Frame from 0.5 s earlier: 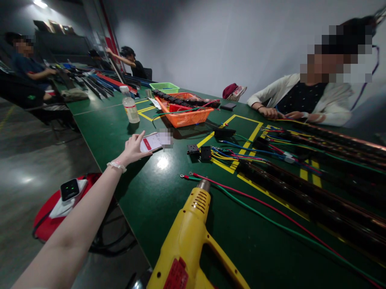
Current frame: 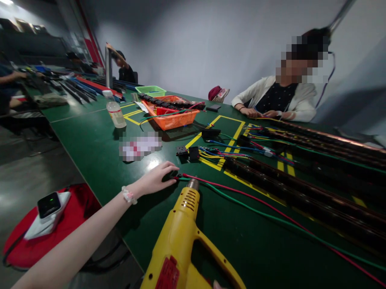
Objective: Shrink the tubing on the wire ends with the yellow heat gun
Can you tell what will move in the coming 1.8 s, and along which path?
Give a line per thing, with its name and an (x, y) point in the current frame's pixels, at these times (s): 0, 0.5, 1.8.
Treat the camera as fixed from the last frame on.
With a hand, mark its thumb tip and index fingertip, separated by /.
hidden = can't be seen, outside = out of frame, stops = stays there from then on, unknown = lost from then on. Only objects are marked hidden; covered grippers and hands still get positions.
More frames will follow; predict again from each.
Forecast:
yellow heat gun: hidden (178, 256) outside
long black strip with colored wires and connectors: (296, 195) (308, 216) (362, 254)
left hand: (175, 179)/(179, 171) (179, 179)/(182, 176) (180, 180)/(175, 186)

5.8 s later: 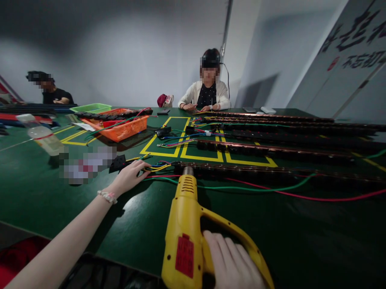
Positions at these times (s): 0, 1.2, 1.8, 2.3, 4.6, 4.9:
yellow heat gun: (190, 231) (159, 220) (129, 227) (127, 228) (120, 226) (134, 225)
long black strip with colored wires and connectors: (259, 174) (250, 173) (241, 171) (242, 172) (252, 174) (254, 173)
left hand: (150, 172)/(151, 169) (140, 163)/(137, 175) (139, 162)/(139, 172) (137, 161)/(133, 174) (136, 156)/(132, 170) (137, 158)/(134, 170)
right hand: (206, 257)/(201, 231) (144, 277)/(171, 221) (117, 282)/(143, 223) (114, 287)/(141, 227) (110, 269)/(138, 225) (139, 254)/(149, 229)

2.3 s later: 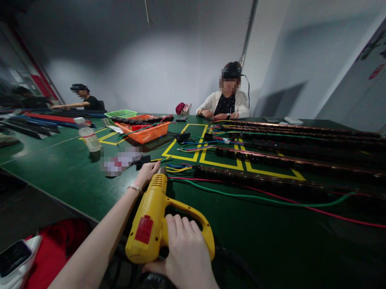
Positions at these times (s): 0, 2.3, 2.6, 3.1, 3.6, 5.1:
yellow heat gun: (154, 220) (148, 216) (160, 218) (183, 219) (187, 221) (146, 217)
long black strip with colored wires and connectors: (265, 182) (276, 186) stops
right hand: (143, 270)/(166, 221) (139, 253)/(163, 219) (164, 245)/(173, 224) (173, 272)/(194, 221) (209, 252)/(215, 228) (154, 249)/(173, 227)

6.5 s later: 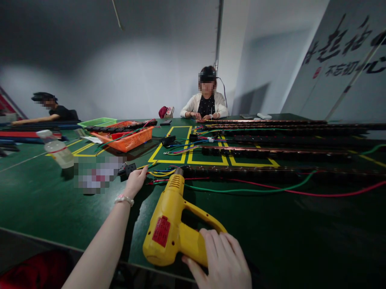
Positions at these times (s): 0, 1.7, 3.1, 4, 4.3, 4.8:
yellow heat gun: (171, 219) (139, 231) (177, 220) (136, 228) (135, 228) (147, 228)
right hand: (190, 255)/(199, 232) (156, 250)/(157, 236) (196, 250)/(192, 230) (153, 240)/(154, 235) (152, 240)/(154, 235) (161, 250)/(165, 232)

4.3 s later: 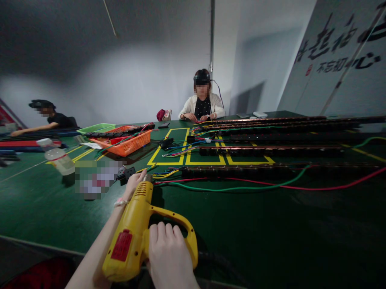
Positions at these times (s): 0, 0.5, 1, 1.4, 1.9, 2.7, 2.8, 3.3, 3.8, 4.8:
yellow heat gun: (134, 230) (147, 229) (170, 222) (181, 217) (179, 220) (151, 224) (150, 223) (143, 221) (142, 222) (160, 228)
long black strip with colored wires and connectors: hidden (257, 171) (257, 172) (259, 172) (251, 171) (233, 172) (233, 173) (238, 171) (240, 171) (244, 171)
right hand: (152, 241)/(153, 235) (161, 250)/(164, 232) (184, 247)/(187, 227) (196, 242)/(196, 222) (200, 245)/(193, 224) (167, 248)/(165, 223) (164, 248)/(164, 224) (160, 244)/(158, 222) (134, 279)/(156, 221) outside/(176, 232)

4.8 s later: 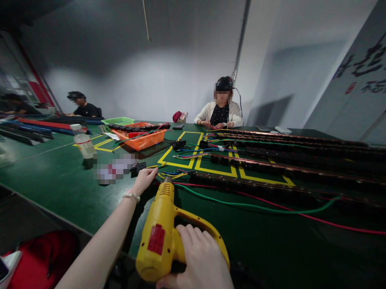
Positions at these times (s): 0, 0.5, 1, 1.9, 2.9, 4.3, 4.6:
yellow heat gun: (162, 227) (188, 226) (182, 225) (140, 227) (175, 227) (155, 228) (145, 227)
left hand: (159, 169)/(154, 180) (161, 170)/(155, 181) (160, 168)/(156, 180) (155, 162)/(158, 175) (159, 167)/(158, 178) (154, 163)/(157, 173) (152, 162)/(157, 173)
right hand: outside/(177, 236) (185, 278)/(204, 230) (173, 273)/(195, 232) (126, 288)/(156, 228) (167, 285)/(190, 232) outside/(172, 229) outside/(160, 229)

